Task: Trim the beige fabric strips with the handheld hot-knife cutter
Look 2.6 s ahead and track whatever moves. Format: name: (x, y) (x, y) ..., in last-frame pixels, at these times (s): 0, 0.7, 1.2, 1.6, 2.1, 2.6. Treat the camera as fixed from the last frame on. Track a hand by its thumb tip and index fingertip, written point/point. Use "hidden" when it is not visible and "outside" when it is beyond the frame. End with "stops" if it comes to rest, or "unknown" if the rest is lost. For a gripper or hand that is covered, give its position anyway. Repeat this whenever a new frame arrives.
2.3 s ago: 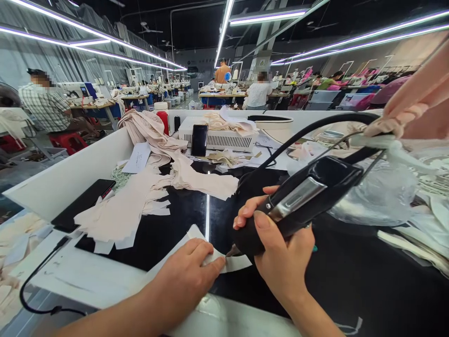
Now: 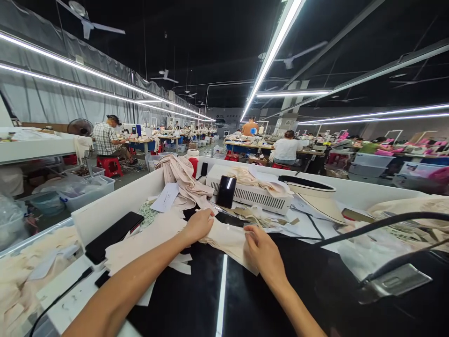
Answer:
beige fabric piece: (149, 242) (152, 248) (168, 270) outside (189, 336) (181, 316)
left hand: (219, 221)/(215, 215) (172, 217)/(170, 210) (190, 228)/(182, 230) (222, 281)/(207, 275) (219, 279)/(207, 286) (210, 260)/(210, 269)
right hand: (247, 234)/(241, 232) (226, 252)/(222, 251) (218, 263)/(217, 250) (214, 295)/(205, 294) outside (194, 317)/outside

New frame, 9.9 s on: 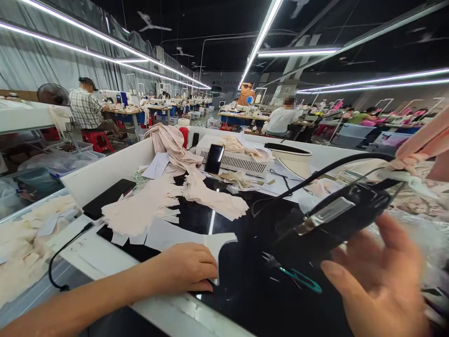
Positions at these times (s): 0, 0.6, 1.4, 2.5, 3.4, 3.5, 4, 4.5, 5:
black handheld hot-knife cutter: (333, 223) (308, 243) (285, 245) (289, 244) (285, 244) (282, 243) (279, 239) (278, 238) (278, 243)
left hand: (215, 291)/(211, 283) (217, 274)/(215, 280) (218, 271)/(217, 274) (208, 268)/(217, 279) (205, 266)/(217, 278) (205, 267)/(216, 277) (206, 267)/(214, 276) (205, 267)/(215, 276) (205, 264)/(218, 270)

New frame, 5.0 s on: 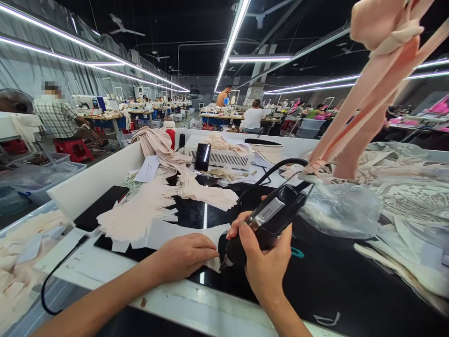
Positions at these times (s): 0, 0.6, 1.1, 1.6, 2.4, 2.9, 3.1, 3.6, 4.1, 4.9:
black handheld hot-knife cutter: (269, 220) (298, 211) (290, 211) (291, 209) (290, 210) (296, 213) (299, 217) (302, 217) (286, 210) (292, 212)
beige fabric piece: (188, 233) (177, 246) (174, 250) (173, 250) stops
left hand: (207, 257)/(219, 260) (219, 271)/(225, 274) (231, 272)/(232, 263) (228, 269)/(228, 260) (227, 269)/(229, 260) (227, 266)/(230, 258) (225, 262)/(228, 258) (219, 260)/(222, 263) stops
right hand: (237, 218)/(253, 218) (266, 202)/(285, 207) (259, 206)/(278, 207) (258, 206)/(279, 208) (260, 206)/(279, 209) (261, 212)/(279, 212) (263, 212)/(283, 215) (265, 214)/(287, 219) (253, 206)/(272, 211) (261, 206)/(281, 210)

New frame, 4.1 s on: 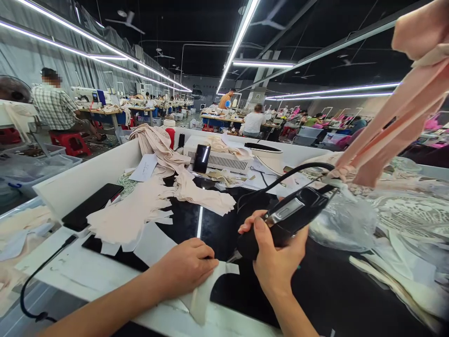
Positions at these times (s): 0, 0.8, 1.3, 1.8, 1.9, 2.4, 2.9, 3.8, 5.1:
black handheld hot-knife cutter: (286, 219) (291, 221) (287, 225) (294, 227) (294, 227) (305, 244) (304, 249) (273, 222) (259, 214)
beige fabric piece: (165, 248) (165, 249) (165, 249) (165, 249) (165, 248) (175, 251) (178, 252) (182, 258) (182, 257)
left hand: (214, 266)/(216, 268) (213, 267)/(216, 268) (213, 266)/(216, 266) (213, 265)/(218, 264) (209, 261)/(219, 259) (194, 271)/(206, 275) (211, 295)/(210, 275) outside/(223, 277) (225, 334)/(222, 280)
right hand: (252, 212)/(271, 219) (259, 214)/(280, 219) (255, 219)/(273, 224) (260, 220)/(280, 226) (259, 221)/(281, 227) (261, 231)/(288, 237) (260, 237)/(287, 243) (241, 217)/(259, 221) (229, 209)/(246, 213)

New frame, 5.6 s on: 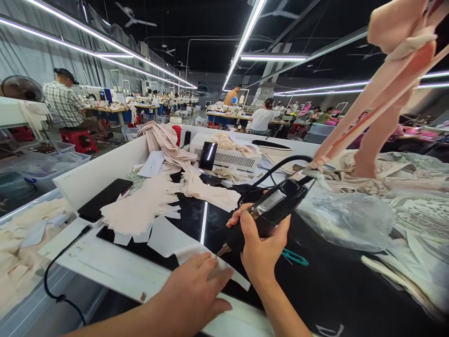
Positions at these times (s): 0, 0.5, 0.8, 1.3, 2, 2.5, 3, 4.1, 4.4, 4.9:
black handheld hot-knife cutter: (268, 212) (307, 226) (309, 233) (300, 234) (305, 235) (307, 237) (313, 232) (287, 216) (303, 233) (305, 237)
beige fabric piece: (188, 250) (200, 256) (205, 258) (201, 252) (195, 252) (196, 248) (194, 247) (192, 257) (201, 277) (209, 284)
left hand: (229, 307)/(229, 272) (197, 259)/(202, 256) (198, 263)/(202, 257) (204, 264)/(203, 273) (225, 283)/(227, 278) (219, 285)/(222, 277) (222, 289)/(225, 276) (226, 302)/(228, 279) (234, 326)/(229, 293) (216, 288)/(215, 274)
right hand: (240, 207)/(257, 209) (269, 218)/(289, 210) (268, 226)/(290, 217) (262, 227)/(282, 231) (263, 228)/(285, 225) (264, 229)/(295, 212) (268, 223)/(296, 207) (252, 212)/(270, 212) (260, 228)/(286, 211) (261, 230)/(287, 212)

